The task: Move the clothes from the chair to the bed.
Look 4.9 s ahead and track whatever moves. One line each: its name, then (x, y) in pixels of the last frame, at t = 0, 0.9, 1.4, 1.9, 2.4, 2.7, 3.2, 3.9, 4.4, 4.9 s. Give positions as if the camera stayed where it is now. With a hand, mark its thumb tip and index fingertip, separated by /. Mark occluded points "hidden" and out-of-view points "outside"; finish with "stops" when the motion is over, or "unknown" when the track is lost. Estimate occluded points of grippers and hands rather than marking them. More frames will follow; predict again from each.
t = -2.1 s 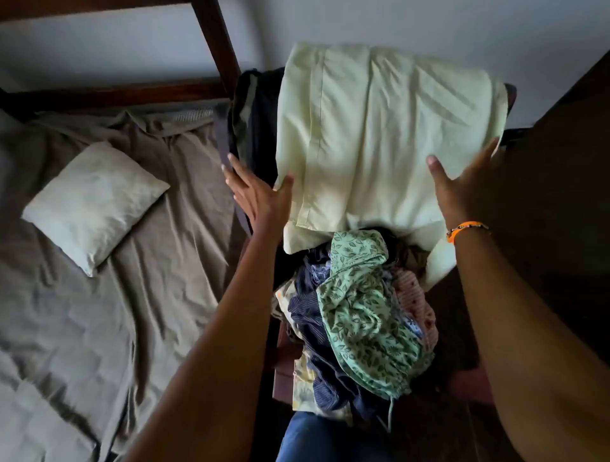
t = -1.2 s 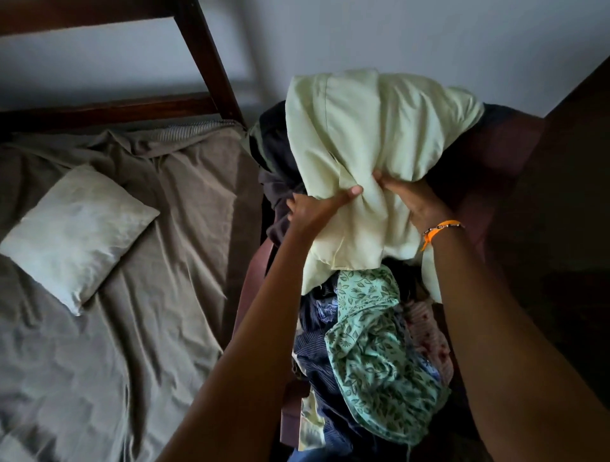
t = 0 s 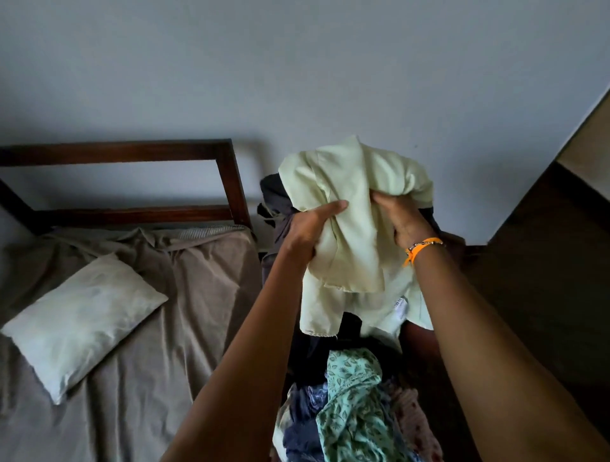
bundle of cream and dark clothes: (351, 229) (125, 209) outside outside outside outside stops
pile of patterned clothes with green floral garment: (353, 414) (353, 414) (353, 414) (353, 414) (353, 414) (353, 414) (353, 414) (361, 439) (357, 430) (359, 431)

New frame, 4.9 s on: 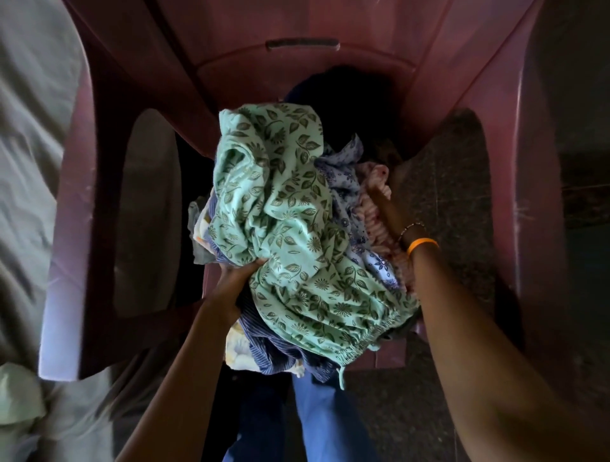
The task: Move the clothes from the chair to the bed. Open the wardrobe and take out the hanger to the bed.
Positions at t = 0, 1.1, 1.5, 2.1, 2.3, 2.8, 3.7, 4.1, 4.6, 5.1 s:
pile of patterned clothes with green floral garment: (303, 238) (307, 230) (267, 212) outside outside outside outside outside outside hidden
left hand: (266, 263)/(263, 252) (263, 274)/(266, 267) (77, 337)/(138, 270) unknown
right hand: (365, 183)/(379, 182) (366, 219)/(347, 215) (353, 191)/(326, 178) unknown

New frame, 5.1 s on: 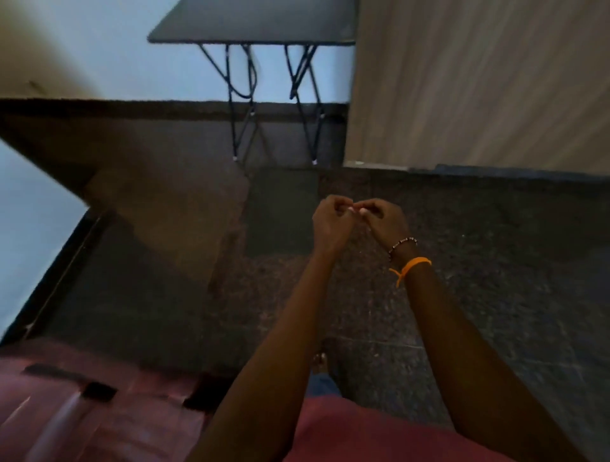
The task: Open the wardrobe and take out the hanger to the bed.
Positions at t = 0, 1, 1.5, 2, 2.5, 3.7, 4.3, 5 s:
wooden wardrobe door with padlock: (457, 86) (457, 86) outside outside outside outside stops
wooden wardrobe door with keyhole: (577, 105) (577, 105) (577, 105) (577, 105) (577, 105) (577, 105) outside outside
left hand: (348, 214)/(349, 208) outside outside outside outside outside outside outside
right hand: (363, 213)/(356, 208) outside outside outside (459, 35)/(465, 16) outside outside outside

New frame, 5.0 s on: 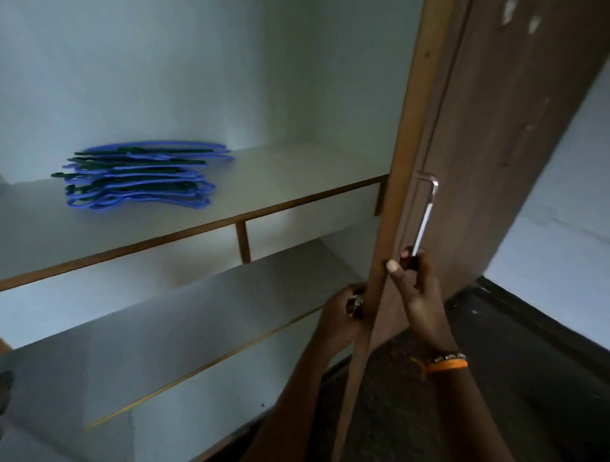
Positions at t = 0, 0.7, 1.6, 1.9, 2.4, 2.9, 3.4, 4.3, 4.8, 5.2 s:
wooden wardrobe door with keyhole: (419, 191) (551, 208) (577, 229) (563, 230) (563, 230) hidden hidden hidden hidden hidden
bunch of blue and green hangers: (143, 175) (143, 175) (143, 175) (143, 175) (143, 175) (143, 175) (148, 173) (135, 165) (130, 169) (128, 172)
left hand: (374, 310)/(370, 291) (496, 340)/(494, 310) (573, 330)/(571, 307) (448, 291)/(458, 279) (215, 262)/(220, 251) (130, 195)/(138, 196) (151, 171)/(155, 179) (148, 148)/(151, 173) (132, 146)/(130, 173) (116, 156)/(135, 169)
right hand: (383, 264)/(393, 257) (525, 298)/(551, 266) outside (467, 283)/(461, 287) (238, 246)/(235, 249) (156, 163)/(153, 164) (171, 168)/(158, 149) (148, 149)/(154, 156) (145, 170)/(154, 170) (147, 163)/(134, 156)

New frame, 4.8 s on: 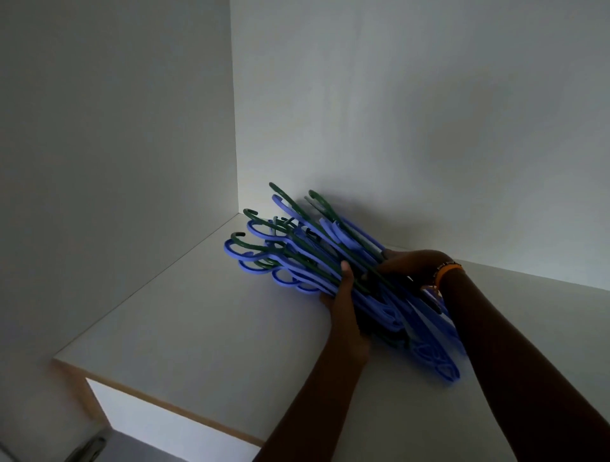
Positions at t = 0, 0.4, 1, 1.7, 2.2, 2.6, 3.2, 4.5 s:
bunch of blue and green hangers: (338, 271) (333, 273) (315, 266) (306, 288) (288, 295) (297, 301) (300, 303) (289, 314)
left hand: (357, 260)/(337, 270) (330, 256)/(346, 266) (349, 268)/(336, 260) (333, 300)/(332, 289) (302, 299)/(306, 290) (315, 324)/(323, 303) (313, 325)/(323, 305) (269, 301)/(281, 288)
right hand: (356, 279)/(368, 270) (364, 267)/(354, 246) (342, 274)/(350, 247) (323, 308)/(321, 262) (299, 301)/(295, 258) (286, 330)/(304, 268) (286, 303)/(296, 246) (318, 247)/(328, 258)

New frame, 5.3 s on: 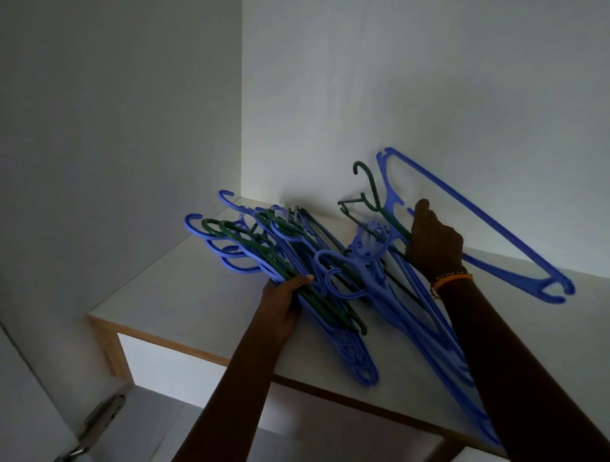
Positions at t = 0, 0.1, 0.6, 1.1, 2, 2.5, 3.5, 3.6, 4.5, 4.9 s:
bunch of blue and green hangers: (338, 276) (338, 280) (339, 280) (342, 282) (328, 271) (328, 275) (304, 268) (306, 265) (297, 262) (299, 265)
left hand: (313, 281)/(312, 271) (314, 283)/(312, 274) (319, 283)/(313, 276) (320, 281)/(312, 271) (317, 281)/(314, 275) (315, 281)/(312, 274) (317, 282)/(310, 269) (319, 280)/(314, 266) (309, 266)/(310, 254) (307, 268)/(308, 257)
right hand: (410, 242)/(421, 211) (406, 263)/(418, 245) (411, 276)/(421, 272) (403, 337)/(412, 287) (393, 272)/(416, 263) (381, 285)/(400, 283) (324, 269)/(340, 247) (325, 269)/(339, 251) (313, 268)/(323, 251) (308, 281)/(311, 262)

